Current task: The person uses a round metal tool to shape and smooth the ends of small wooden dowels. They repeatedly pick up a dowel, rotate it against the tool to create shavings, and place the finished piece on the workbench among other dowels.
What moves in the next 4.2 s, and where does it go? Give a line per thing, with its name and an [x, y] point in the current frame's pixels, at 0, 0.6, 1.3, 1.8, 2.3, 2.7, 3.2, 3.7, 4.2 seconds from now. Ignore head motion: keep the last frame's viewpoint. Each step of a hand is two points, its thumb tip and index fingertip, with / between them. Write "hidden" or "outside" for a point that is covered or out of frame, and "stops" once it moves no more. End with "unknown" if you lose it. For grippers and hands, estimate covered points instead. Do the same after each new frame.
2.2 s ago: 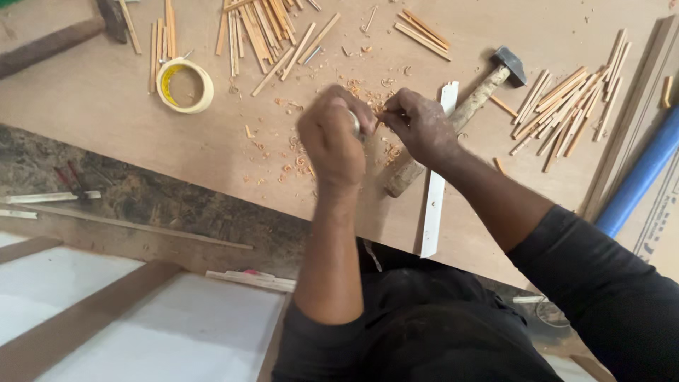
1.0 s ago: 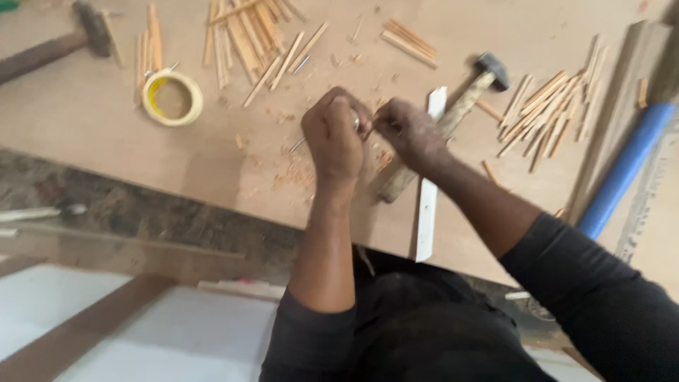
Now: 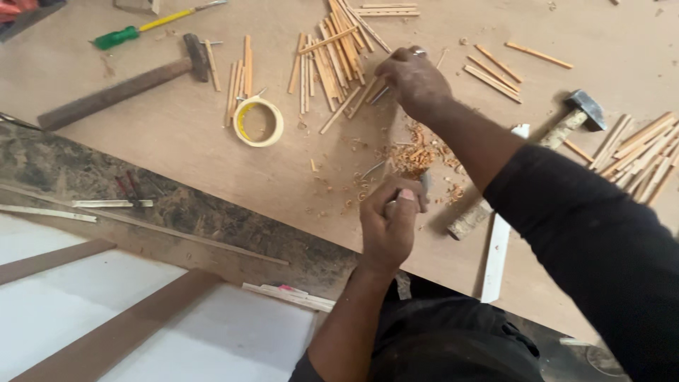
round-handled metal chisel: [406, 197] [401, 201] [421, 213] [415, 213] [411, 211] [423, 211] [419, 211] [440, 205] [463, 209]
thin wooden dowel: [363, 98] [381, 86] [464, 196] [462, 209] [454, 216] [464, 225] [489, 243] [478, 216] [475, 212]
left hand: [407, 194]/[420, 201] [404, 196]/[417, 205] [424, 207]/[433, 218] [415, 202]/[428, 214] [407, 199]/[418, 210] [406, 199]/[417, 210] [403, 201]/[414, 214] [438, 183]/[448, 203] [443, 184]/[469, 207]
right hand: [386, 82]/[377, 77] [374, 96]/[368, 80] [442, 174]/[452, 116] [438, 151]/[440, 144] [438, 156]/[435, 148] [440, 190]/[436, 182] [465, 182]/[462, 174] [452, 167]/[451, 164] [448, 172]/[453, 170]

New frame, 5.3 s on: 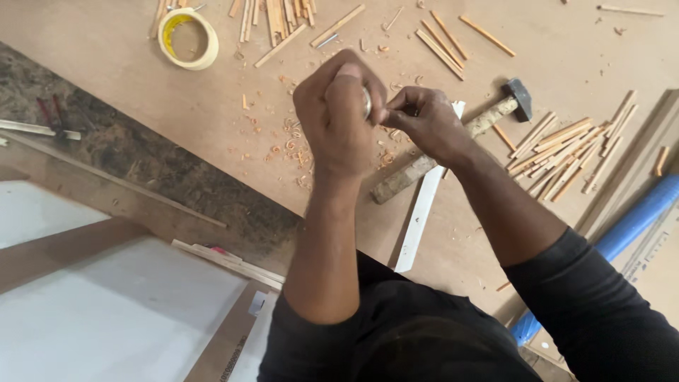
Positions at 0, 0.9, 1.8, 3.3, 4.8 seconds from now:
round-handled metal chisel: [365, 103] [358, 101] [384, 94] [362, 101] [372, 103]
left hand: [349, 78]/[370, 108] [336, 71]/[365, 104] [371, 67]/[386, 103] [337, 77]/[370, 106] [353, 79]/[378, 110]

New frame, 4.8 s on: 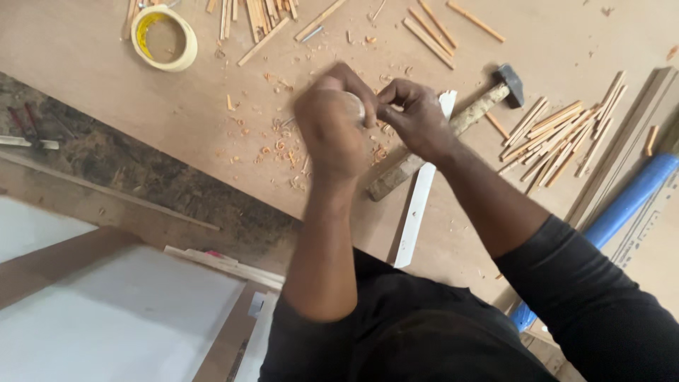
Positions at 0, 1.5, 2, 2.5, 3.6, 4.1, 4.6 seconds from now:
round-handled metal chisel: [355, 108] [364, 112] [378, 111] [379, 110] [388, 112] [368, 122] [336, 122]
thin wooden dowel: [380, 107] [389, 113] [399, 113] [393, 115] [401, 123] [385, 120] [387, 116]
left hand: [334, 85]/[362, 115] [341, 87]/[374, 114] [349, 79]/[383, 113] [357, 88]/[381, 119] [369, 85]/[395, 120] [351, 102]/[377, 128] [302, 99]/[333, 117]
right hand: [374, 108]/[379, 111] [388, 110]/[392, 109] [386, 109]/[394, 108] [378, 119]/[383, 117] [387, 130]/[386, 121] [383, 124]/[385, 123] [420, 102]/[420, 105]

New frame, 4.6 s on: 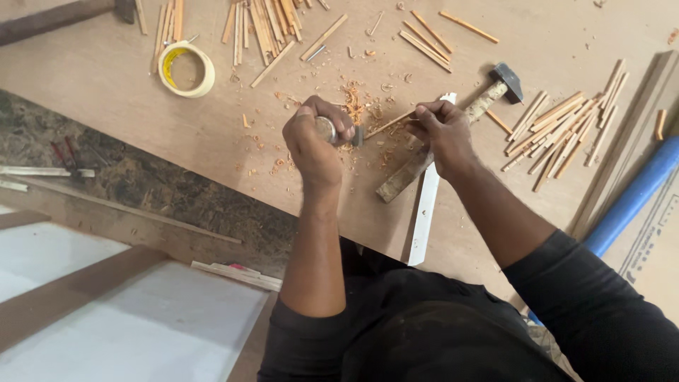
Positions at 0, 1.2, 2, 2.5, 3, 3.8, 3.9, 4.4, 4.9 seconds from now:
round-handled metal chisel: [337, 132] [335, 136] [338, 137] [338, 124] [348, 122] [364, 123] [361, 114] [355, 116] [355, 127]
thin wooden dowel: [390, 123] [397, 151] [433, 268] [376, 135] [374, 128] [385, 133] [380, 137] [381, 128] [384, 129]
left hand: [304, 113]/[334, 128] [330, 109]/[332, 127] [328, 104]/[331, 126] [342, 99]/[345, 120] [350, 95]/[353, 125] [348, 84]/[363, 122] [344, 81]/[364, 117] [345, 94]/[359, 122] [345, 94]/[361, 124]
right hand: [421, 107]/[421, 110] [417, 123]/[408, 123] [415, 281]/[407, 272] [386, 131]/[385, 116] [383, 130]/[382, 120] stops

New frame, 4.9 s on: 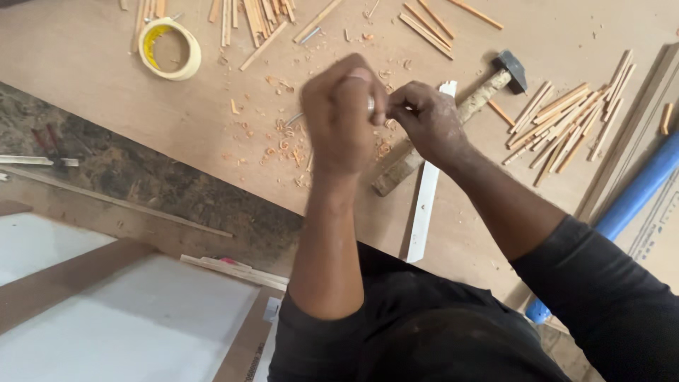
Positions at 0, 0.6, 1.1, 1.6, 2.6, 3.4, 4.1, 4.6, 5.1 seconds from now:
round-handled metal chisel: [369, 104] [383, 96] [377, 90] [379, 109] [362, 114] [362, 139] [322, 109] [325, 115] [309, 105]
thin wooden dowel: [389, 109] [398, 107] [390, 105] [393, 112] [401, 94] [442, 39] stops
left hand: [360, 65]/[375, 101] [372, 50]/[382, 91] [366, 78]/[377, 109] [367, 76]/[380, 107] [349, 88]/[367, 115] [371, 125]/[376, 151] [335, 91]/[336, 119] [334, 103]/[340, 121] [310, 95]/[322, 113]
right hand: [387, 108]/[392, 103] [396, 100]/[403, 99] [390, 103]/[393, 99] [386, 107]/[389, 102] [428, 82]/[426, 75] [452, 51]/[419, 57] outside outside outside

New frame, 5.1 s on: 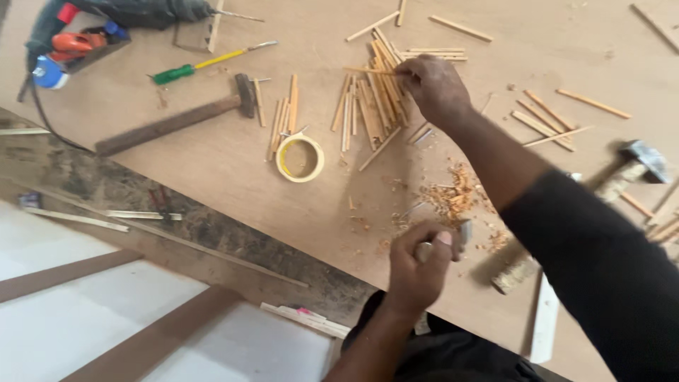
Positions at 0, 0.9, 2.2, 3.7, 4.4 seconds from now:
round-handled metal chisel: [442, 243] [463, 253] [522, 325] [545, 320] [546, 320]
thin wooden dowel: [375, 71] [494, 231] [492, 245] stops
left hand: [446, 237]/[453, 249] [464, 236]/[469, 253] [551, 318]/[545, 329] [572, 307]/[569, 312] [575, 307]/[567, 319]
right hand: [400, 77]/[398, 69] [497, 232]/[498, 221] [494, 245]/[491, 240] [495, 249]/[494, 235] [494, 248]/[492, 233]

